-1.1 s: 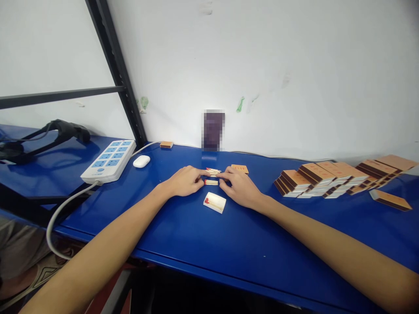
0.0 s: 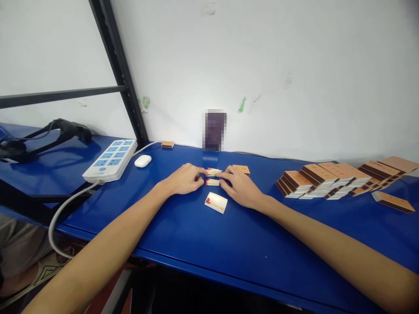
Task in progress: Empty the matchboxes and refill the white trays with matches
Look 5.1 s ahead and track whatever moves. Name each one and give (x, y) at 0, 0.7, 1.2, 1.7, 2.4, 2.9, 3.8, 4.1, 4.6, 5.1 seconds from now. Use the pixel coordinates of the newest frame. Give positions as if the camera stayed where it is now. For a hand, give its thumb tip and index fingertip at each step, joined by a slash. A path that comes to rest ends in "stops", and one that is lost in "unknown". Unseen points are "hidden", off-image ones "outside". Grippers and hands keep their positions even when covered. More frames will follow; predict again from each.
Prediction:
bunch of red-tipped matches: (213, 182) (213, 182) (213, 182) (213, 183) (213, 183) (215, 183) (215, 183) (215, 184) (216, 197) (216, 194)
left hand: (200, 179)/(211, 177) (200, 180)/(213, 174) (202, 181)/(211, 176) (204, 182)/(211, 178) (211, 183)/(210, 184) (213, 184)/(213, 183) (214, 183)/(212, 183) (207, 186)/(212, 185) (212, 199)/(210, 202) (212, 203)/(211, 197)
right hand: (221, 180)/(213, 176) (221, 180)/(214, 176) (221, 180)/(216, 178) (221, 180)/(215, 179) (216, 184)/(218, 191) (218, 185)/(220, 187) (219, 183)/(222, 187) (221, 185)/(223, 189) (220, 203)/(225, 209) (220, 197)/(231, 205)

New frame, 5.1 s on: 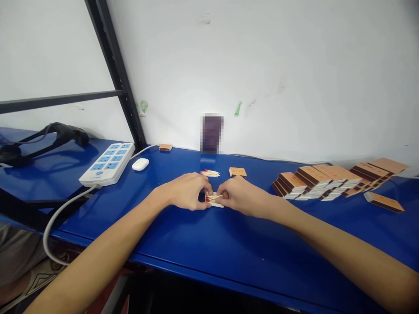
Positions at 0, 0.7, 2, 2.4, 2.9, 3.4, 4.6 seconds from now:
left hand: (210, 206)/(208, 200) (215, 187)/(210, 184) (199, 172)/(203, 172) (203, 177)/(206, 175) (201, 178)/(210, 176) (201, 180)/(208, 178) (204, 182)/(206, 178)
right hand: (217, 199)/(229, 208) (223, 183)/(222, 190) (217, 178)/(208, 174) (217, 180)/(212, 178) (217, 180)/(213, 180) (217, 179)/(213, 179) (217, 181)/(210, 181)

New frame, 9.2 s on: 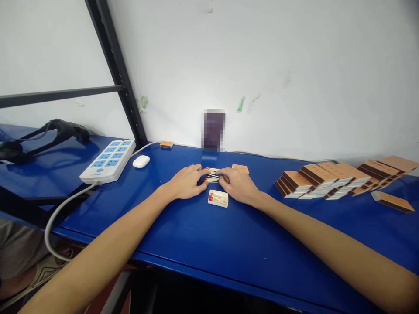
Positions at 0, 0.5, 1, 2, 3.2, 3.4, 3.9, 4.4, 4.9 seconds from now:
bunch of red-tipped matches: (212, 180) (212, 180) (212, 179) (212, 180) (214, 178) (214, 178) (213, 178) (217, 182) (217, 192)
left hand: (209, 181)/(212, 173) (208, 182)/(209, 177) (209, 182)/(208, 170) (208, 180)/(205, 179) (210, 179)/(211, 176) (209, 179)/(210, 176) (206, 180)/(207, 177) (213, 185)/(211, 187) (212, 193)/(212, 190)
right hand: (221, 177)/(215, 176) (221, 177)/(216, 179) (220, 176)/(212, 173) (214, 181)/(212, 180) (214, 178)/(215, 181) (214, 179)/(215, 181) (214, 180)/(216, 182) (222, 186)/(228, 189) (223, 198)/(227, 201)

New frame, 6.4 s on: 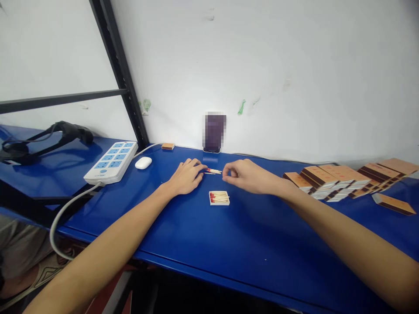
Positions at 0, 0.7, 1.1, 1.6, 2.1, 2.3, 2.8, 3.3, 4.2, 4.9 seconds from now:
red-tipped match: (217, 172) (215, 195) hidden hidden hidden hidden hidden hidden hidden hidden
red-tipped match: hidden hidden hidden hidden hidden hidden (216, 181) (216, 182) (211, 186) (220, 172)
left hand: (203, 173)/(208, 168) (207, 179)/(215, 174) (204, 175)/(203, 174) (205, 176)/(205, 177) (204, 177)/(204, 179) (205, 177)/(204, 179) (207, 177)/(205, 180) stops
right hand: (224, 179)/(226, 182) (218, 196)/(221, 199) (220, 177)/(218, 177) (219, 178)/(217, 178) (218, 180)/(219, 183) (219, 179)/(220, 182) (220, 177)/(220, 182) (218, 178)/(219, 181) (214, 183)/(211, 187) (223, 172)/(221, 176)

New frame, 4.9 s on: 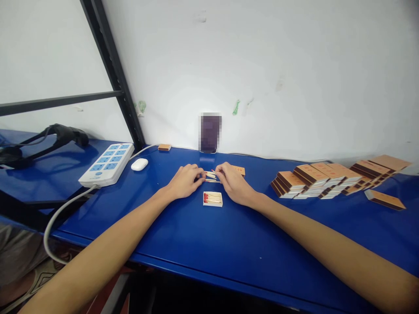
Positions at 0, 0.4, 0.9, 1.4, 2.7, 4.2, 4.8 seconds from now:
left hand: (204, 178)/(203, 182) (204, 178)/(203, 181) (208, 181)/(205, 182) (208, 183)/(206, 180) (206, 187)/(208, 176) (206, 185)/(205, 181) (207, 183)/(207, 182)
right hand: (218, 172)/(217, 176) (219, 171)/(217, 174) (218, 172)/(216, 174) (217, 175)/(213, 175) (215, 178)/(212, 178) (215, 179)/(211, 181) (214, 184)/(213, 186)

